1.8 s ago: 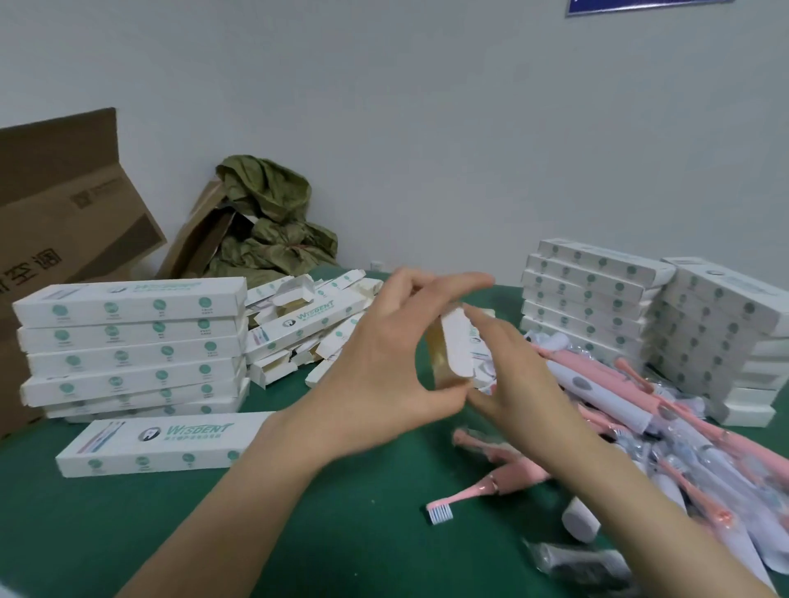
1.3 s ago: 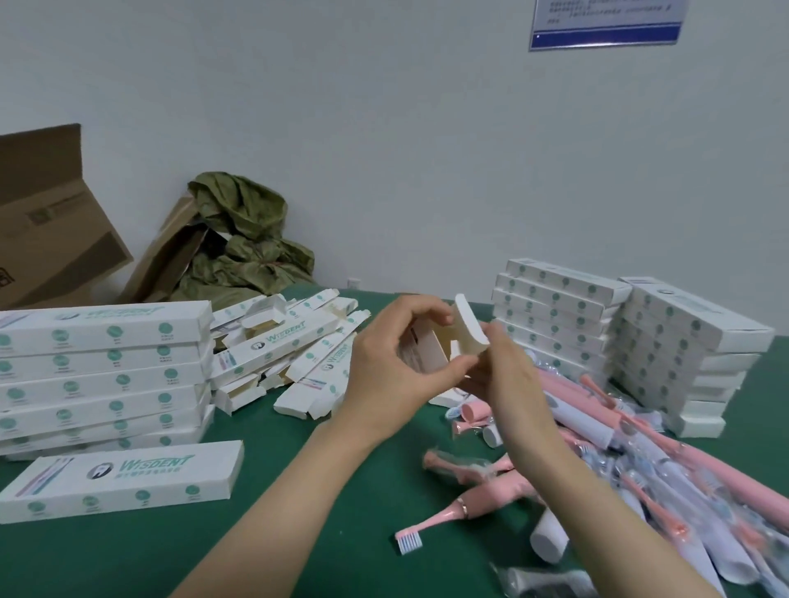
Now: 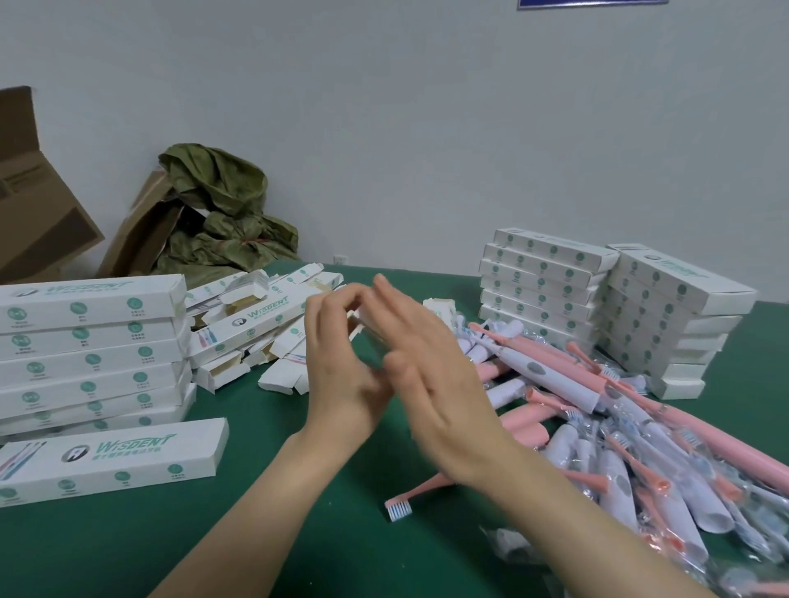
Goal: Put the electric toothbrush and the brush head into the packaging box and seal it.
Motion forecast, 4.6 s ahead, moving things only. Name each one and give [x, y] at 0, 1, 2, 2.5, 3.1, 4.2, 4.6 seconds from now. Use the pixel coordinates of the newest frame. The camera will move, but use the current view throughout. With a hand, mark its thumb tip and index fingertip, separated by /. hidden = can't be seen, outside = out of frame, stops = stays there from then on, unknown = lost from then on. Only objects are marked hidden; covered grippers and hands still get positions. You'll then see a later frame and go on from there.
white Wisdent toothbrush box: [367, 325] [394, 343] [379, 362] [312, 372] [312, 373] [310, 380] [316, 371]
pink electric toothbrush: [492, 370] [492, 370] [492, 370] [492, 370] hidden [445, 311] [385, 336]
left hand: [399, 331]/[377, 289] [441, 387]/[443, 350] [452, 386]/[435, 334] [391, 339]/[381, 308] [397, 347]/[387, 314] [407, 355]/[390, 309] [399, 341]/[373, 300]
right hand: [380, 339]/[363, 287] [467, 319]/[475, 313] [450, 328]/[425, 333] [520, 361]/[504, 361] [456, 370]/[439, 362] [511, 273]/[510, 272] [447, 329]/[439, 321]

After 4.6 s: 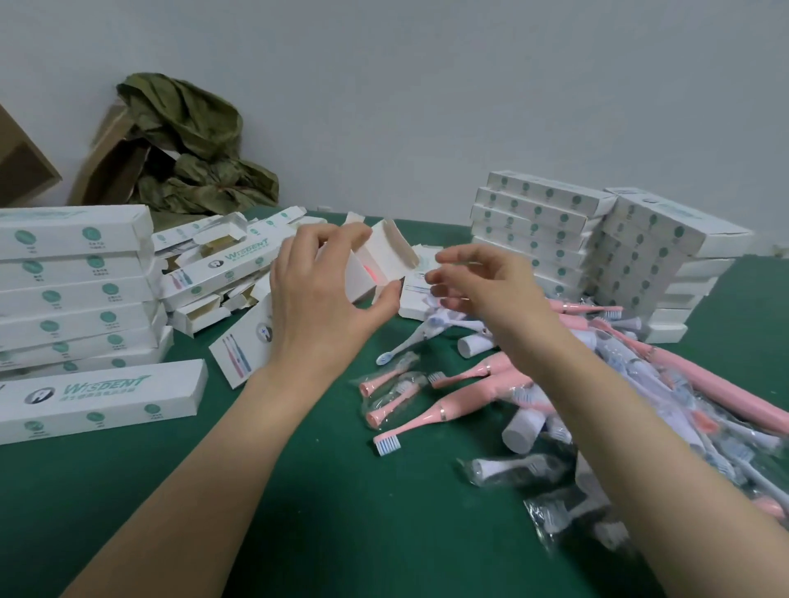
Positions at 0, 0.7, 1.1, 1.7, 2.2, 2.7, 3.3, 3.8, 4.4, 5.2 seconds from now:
white Wisdent toothbrush box: [300, 311] [298, 317] [318, 319] [326, 298] [315, 305] [326, 308] [348, 295] [383, 295] [375, 288] [365, 295]
pink electric toothbrush: [374, 271] [379, 286] [380, 285] [380, 283] [381, 282] [395, 294] [398, 287] [421, 297] [412, 285] hidden
wrapped pink brush head: [393, 404] [463, 269] [404, 277] hidden hidden hidden hidden hidden hidden hidden
wrapped pink brush head: [386, 376] [386, 376] [386, 376] [386, 376] [390, 370] [430, 252] [418, 241] [421, 257] hidden hidden
left hand: [388, 280]/[360, 236] [393, 300]/[373, 250] [416, 308]/[390, 249] [407, 285]/[370, 218] [406, 289]/[360, 217] [412, 305]/[374, 231] [428, 296]/[377, 220] [453, 308]/[401, 228] [434, 292]/[393, 212] [432, 313]/[400, 232]
right hand: [438, 268]/[430, 260] [480, 278]/[474, 270] [419, 269]/[407, 269] [421, 278]/[374, 252] [417, 351]/[406, 355] [464, 241]/[452, 241] [441, 233]/[444, 206] [429, 261]/[406, 258] [428, 263]/[415, 230] [440, 257]/[417, 235]

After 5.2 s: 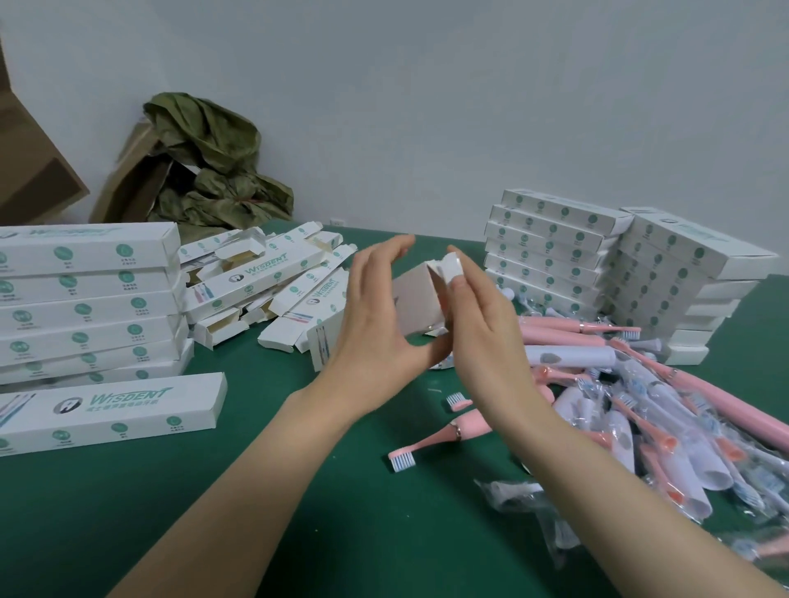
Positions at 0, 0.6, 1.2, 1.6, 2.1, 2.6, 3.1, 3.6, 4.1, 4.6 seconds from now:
white Wisdent toothbrush box: [388, 314] [387, 312] [175, 365] [122, 391] [112, 391] stops
white Wisdent toothbrush box: [306, 312] [306, 312] [306, 312] [306, 312] [326, 303] [391, 279] [448, 292] [448, 243] [399, 299] [380, 298]
left hand: [451, 331]/[420, 251] [424, 327]/[424, 265] [233, 387]/[265, 316] [163, 417]/[202, 344] [326, 338]/[281, 306] [330, 298]/[340, 265] [406, 327]/[346, 230] [468, 267]/[459, 207] [455, 303]/[443, 248] [449, 307]/[412, 238]
right hand: [459, 276]/[436, 253] [446, 295]/[466, 251] [426, 373]/[429, 380] [418, 390]/[425, 384] [416, 391]/[418, 380] [410, 327]/[420, 338] [451, 295]/[438, 291] [498, 209]/[458, 206] [452, 247]/[415, 254] [443, 242]/[405, 259]

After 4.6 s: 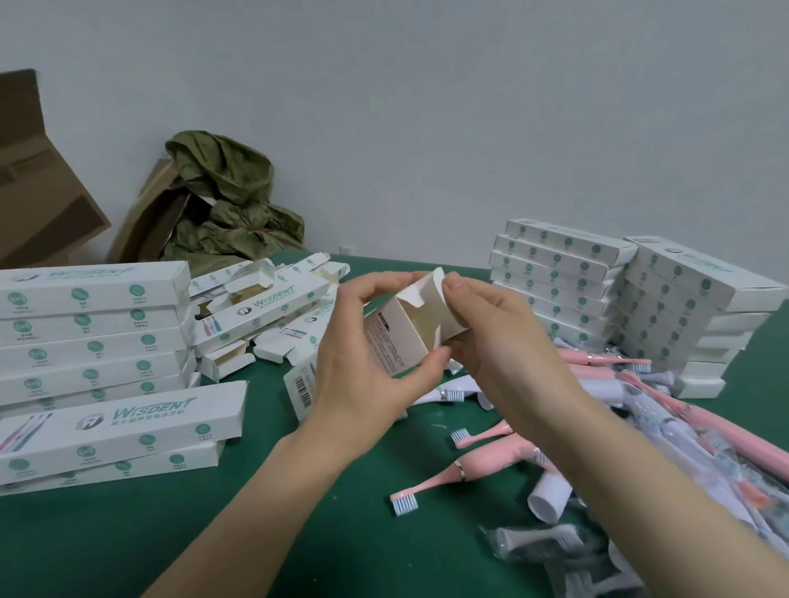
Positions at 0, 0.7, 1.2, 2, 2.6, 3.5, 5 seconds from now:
white Wisdent toothbrush box: [376, 343] [371, 350] [356, 293] [412, 326] [387, 352] [377, 336] [311, 351]
white electric toothbrush: [594, 391] [594, 391] [594, 391] [594, 391] [594, 391] [594, 391] [401, 310]
left hand: [448, 346]/[410, 278] [431, 351]/[406, 288] [406, 313]/[348, 251] [433, 360]/[404, 301] [428, 346]/[426, 310] [410, 347]/[395, 280] [397, 333]/[405, 302]
right hand: [442, 281]/[404, 298] [421, 321]/[422, 276] [458, 279]/[433, 289] [433, 297]/[447, 303] [430, 316]/[439, 298] [473, 296]/[456, 311] [405, 309]/[385, 320]

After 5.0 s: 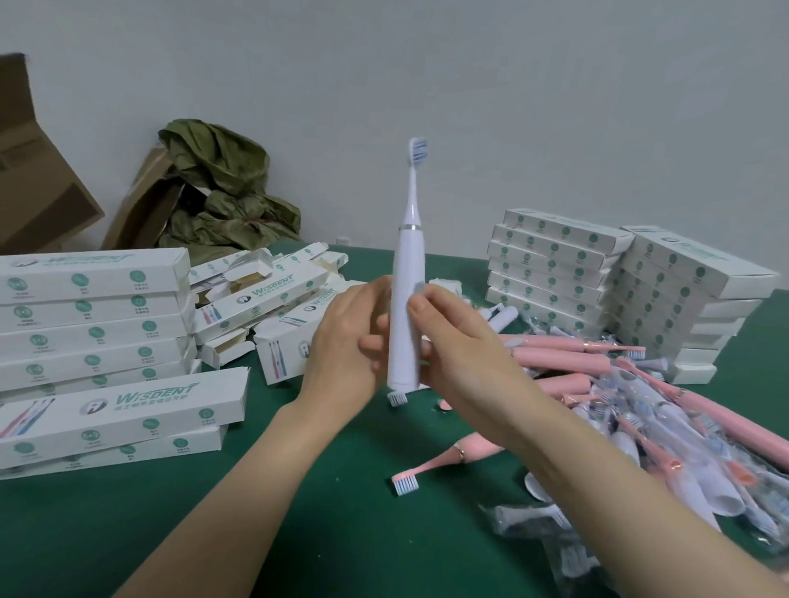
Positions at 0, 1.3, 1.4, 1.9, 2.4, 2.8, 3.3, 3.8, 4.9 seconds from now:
white Wisdent toothbrush box: [314, 335] [320, 322] [324, 323] [349, 317] [339, 326] [339, 333] [343, 335] [342, 335] [378, 336]
white electric toothbrush: [407, 290] [514, 267] [503, 281] [406, 305] [383, 331] [394, 339] [397, 342] [394, 341] [414, 349]
pink electric toothbrush: [476, 448] [476, 448] [476, 448] [476, 448] [476, 448] [476, 448] [453, 481] [438, 483] [438, 483]
pink electric toothbrush: [528, 398] [528, 398] [528, 398] [528, 398] [528, 398] [528, 398] [452, 409] [440, 407] [440, 407]
pink electric toothbrush: [552, 359] [552, 359] [552, 359] [552, 359] [552, 359] [552, 359] [485, 385] [481, 390] [481, 390]
left hand: [397, 320]/[405, 289] [386, 322]/[379, 275] [388, 327]/[380, 277] [401, 323]/[384, 272] [393, 337]/[382, 285] [398, 343]/[392, 293] [400, 348]/[393, 296] [398, 347]/[391, 295] [418, 360]/[421, 295]
right hand: [406, 295]/[387, 306] [541, 257]/[551, 251] [527, 268]/[536, 258] [396, 314]/[411, 290] [564, 358]/[571, 350] [555, 388]/[581, 379] [511, 390]/[513, 383] [572, 398]/[565, 411] [475, 275]/[470, 260]

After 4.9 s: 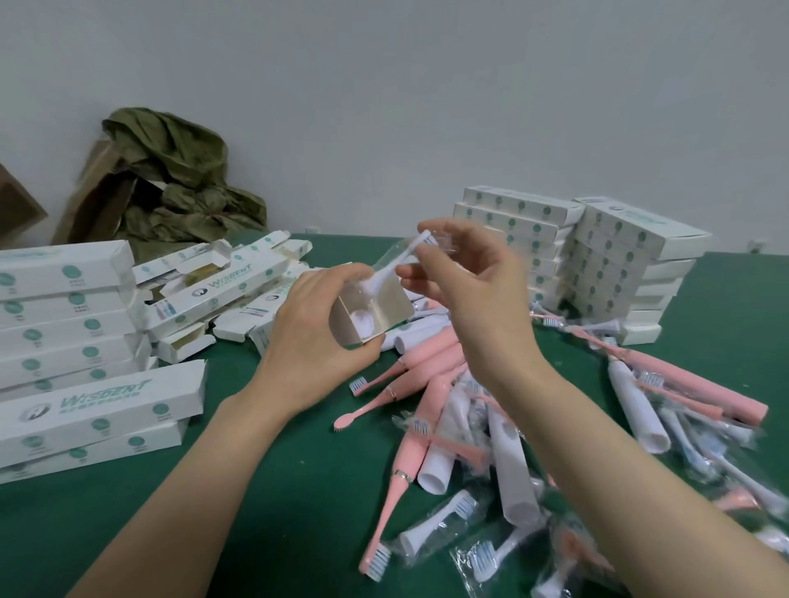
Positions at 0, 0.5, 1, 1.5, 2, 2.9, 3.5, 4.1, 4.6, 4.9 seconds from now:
white Wisdent toothbrush box: [333, 314] [338, 324] [344, 316] [345, 313] [343, 313] [329, 303] [314, 287] [330, 276] [325, 269] [341, 280]
white electric toothbrush: [361, 322] [363, 324] [364, 325] [360, 325] [359, 324] [352, 307] [346, 297] [338, 286] hidden hidden
wrapped white brush head: [394, 264] [356, 297] [351, 310] [347, 309] [346, 308] hidden hidden hidden hidden hidden
wrapped white brush head: hidden hidden hidden hidden hidden [353, 277] [322, 281] hidden hidden hidden
left hand: [375, 336]/[373, 271] [374, 339]/[375, 271] [379, 340]/[367, 269] [378, 341]/[364, 272] [375, 338]/[361, 270] [377, 322]/[354, 250] [360, 297]/[331, 228] [372, 302]/[295, 194] [372, 270]/[331, 227] [382, 310]/[342, 266]
right hand: [420, 246]/[413, 232] [362, 328]/[339, 302] [485, 363]/[471, 335] [491, 330]/[508, 349] [519, 325]/[521, 331] [369, 257]/[361, 261] [341, 266]/[333, 269] [380, 247]/[373, 278] [351, 256]/[331, 222] [378, 251]/[357, 220]

